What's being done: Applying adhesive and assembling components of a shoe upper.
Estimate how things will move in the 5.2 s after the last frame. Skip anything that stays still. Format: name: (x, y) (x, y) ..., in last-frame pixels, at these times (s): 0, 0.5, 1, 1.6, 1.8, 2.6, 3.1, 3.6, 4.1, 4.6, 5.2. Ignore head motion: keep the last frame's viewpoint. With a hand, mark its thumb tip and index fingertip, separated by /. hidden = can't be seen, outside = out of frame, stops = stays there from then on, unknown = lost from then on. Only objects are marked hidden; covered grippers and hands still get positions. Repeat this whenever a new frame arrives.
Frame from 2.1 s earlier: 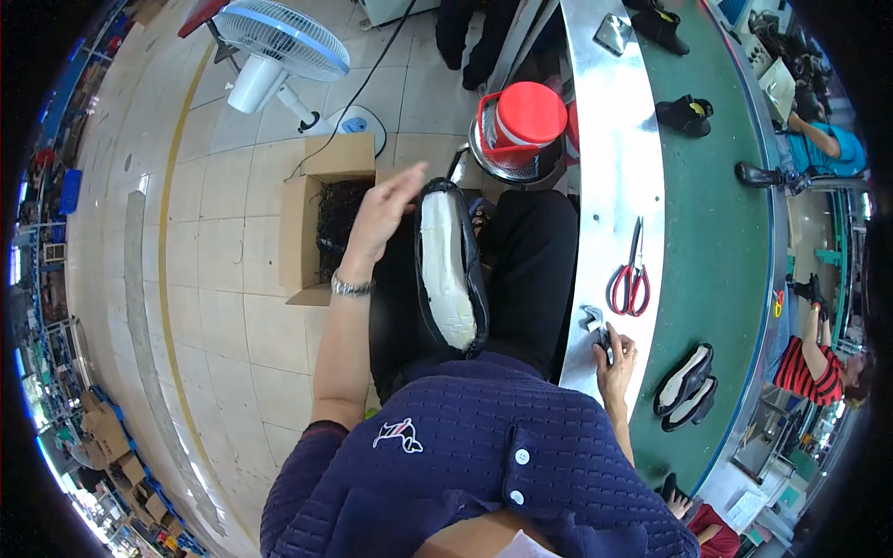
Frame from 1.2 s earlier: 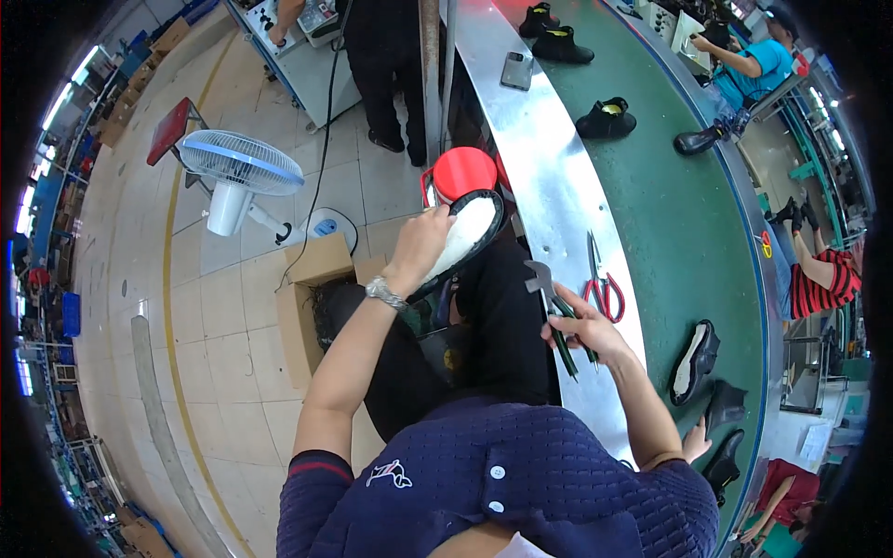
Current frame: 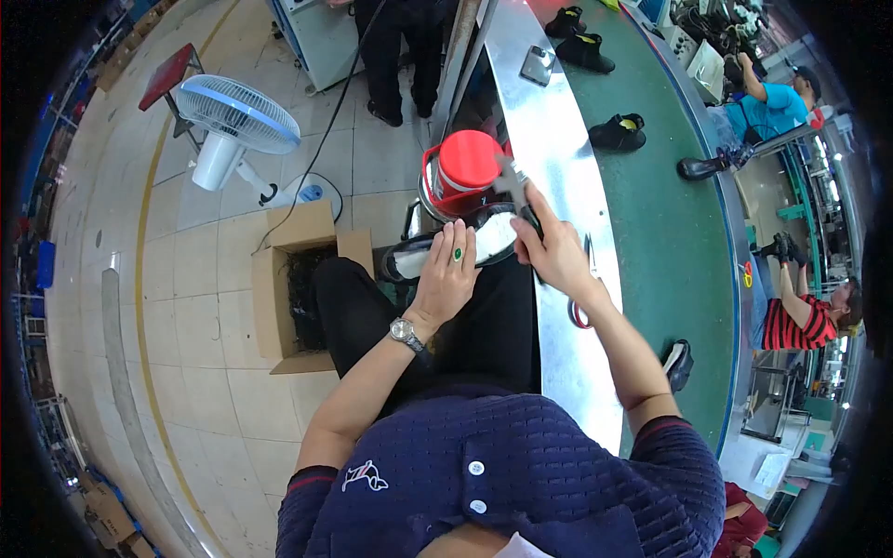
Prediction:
black ankle boot with white insole bottom: (458, 246) (455, 245) (453, 245) (459, 237) (466, 234) (455, 263) (417, 305) (422, 307) (426, 308) (419, 309) (426, 299)
green-handled lasting pliers: (522, 204) (520, 202) (497, 214) (471, 231) (463, 232) (493, 211) (431, 324) (421, 333) (396, 258) (391, 291) (428, 355)
left hand: (475, 268)/(473, 229) (475, 261)/(470, 226) (478, 261)/(468, 229) (453, 265)/(447, 228) (455, 267)/(446, 231) (424, 294)/(405, 230) (377, 328)/(377, 320) (393, 310)/(393, 284) (407, 300)/(398, 271) (411, 318)/(399, 276) (391, 321)/(396, 290)
right hand: (516, 235)/(515, 195) (520, 224)/(522, 187) (503, 237)/(504, 192) (488, 251)/(478, 198) (481, 253)/(472, 204) (501, 238)/(495, 199) (451, 347)/(426, 310) (455, 348)/(414, 315) (421, 276)/(378, 246) (422, 308)/(381, 277) (467, 352)/(413, 339)

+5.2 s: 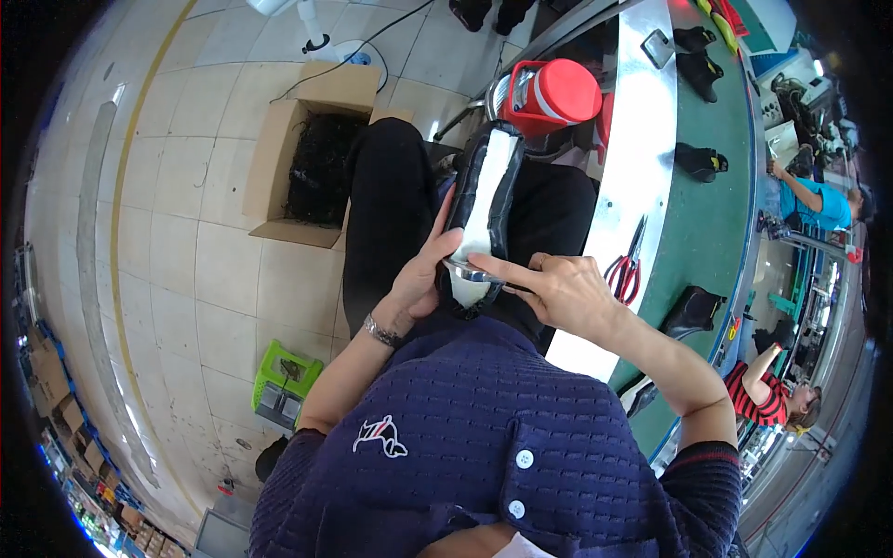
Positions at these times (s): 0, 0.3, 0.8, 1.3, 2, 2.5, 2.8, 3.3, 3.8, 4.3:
black ankle boot with white insole bottom: (481, 212) (477, 211) (472, 211) (467, 206) (466, 205) (467, 209) (574, 202) (647, 244) (645, 220) (661, 267)
green-handled lasting pliers: (481, 276) (452, 235) (438, 225) (431, 239) (422, 249) (590, 228) (628, 310) (619, 338) (625, 322) (670, 312)
left hand: (452, 224)/(456, 190) (467, 252)/(451, 196) (435, 244)/(447, 209) (452, 265)/(432, 200) (451, 279)/(445, 223) (474, 215)/(460, 181) (556, 267)/(570, 179) (615, 284)/(660, 208) (610, 264)/(653, 192) (615, 288)/(666, 235)
right hand: (522, 288)/(475, 254) (495, 267)/(458, 209) (490, 258)/(453, 200) (496, 266)/(439, 217) (492, 269)/(441, 215) (589, 248)/(586, 221) (637, 309)/(620, 299) (638, 323)/(629, 309) (640, 309)/(631, 294) (661, 303)/(678, 301)

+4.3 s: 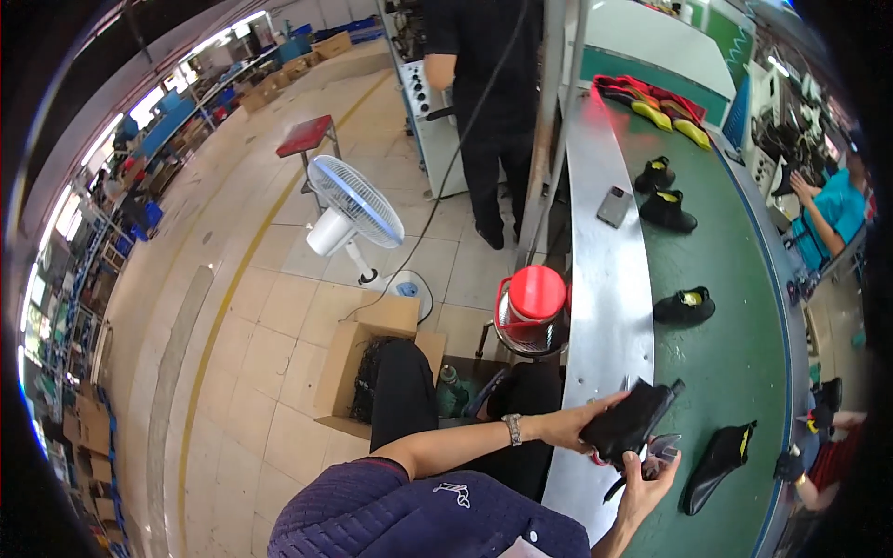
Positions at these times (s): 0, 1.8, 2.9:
black ankle boot with white insole bottom: (631, 421) (635, 397) (651, 391)
green-handled lasting pliers: (645, 460) (698, 409) (661, 456)
left hand: (586, 455)/(627, 390) (654, 387)/(648, 369) (654, 364)/(648, 366)
right hand: (629, 455)/(656, 446) (640, 431)/(640, 430) (620, 470)/(618, 480)

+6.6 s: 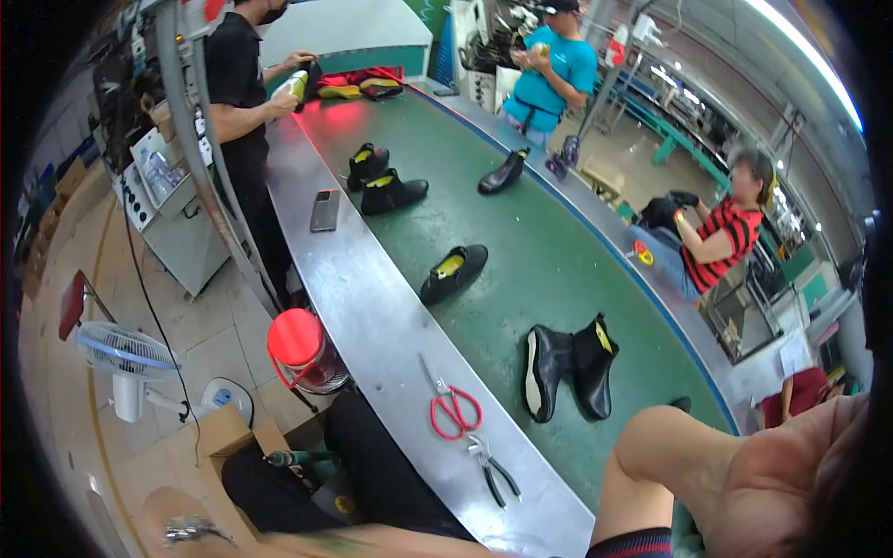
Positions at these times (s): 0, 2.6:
right hand: (710, 477)/(723, 466) (702, 553)/(706, 548)

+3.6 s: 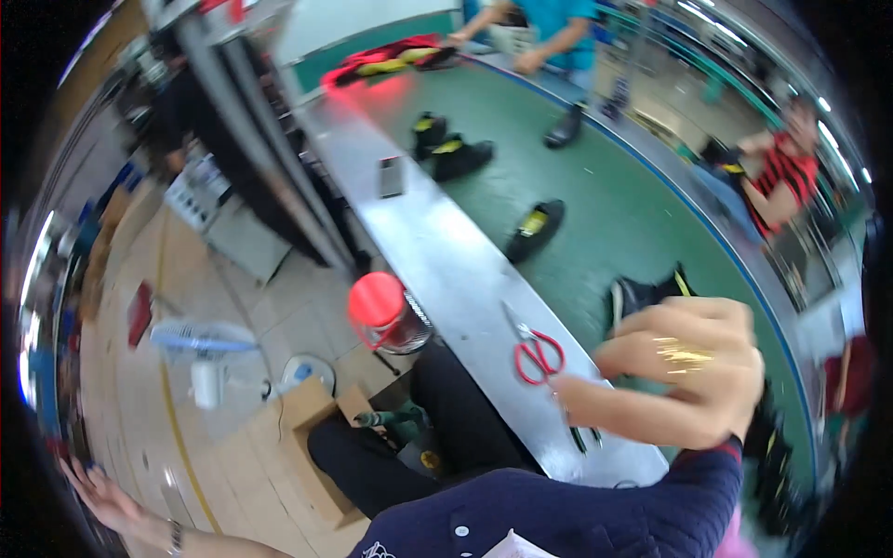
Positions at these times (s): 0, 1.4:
right hand: (598, 424)/(596, 394) (660, 369)/(628, 364)

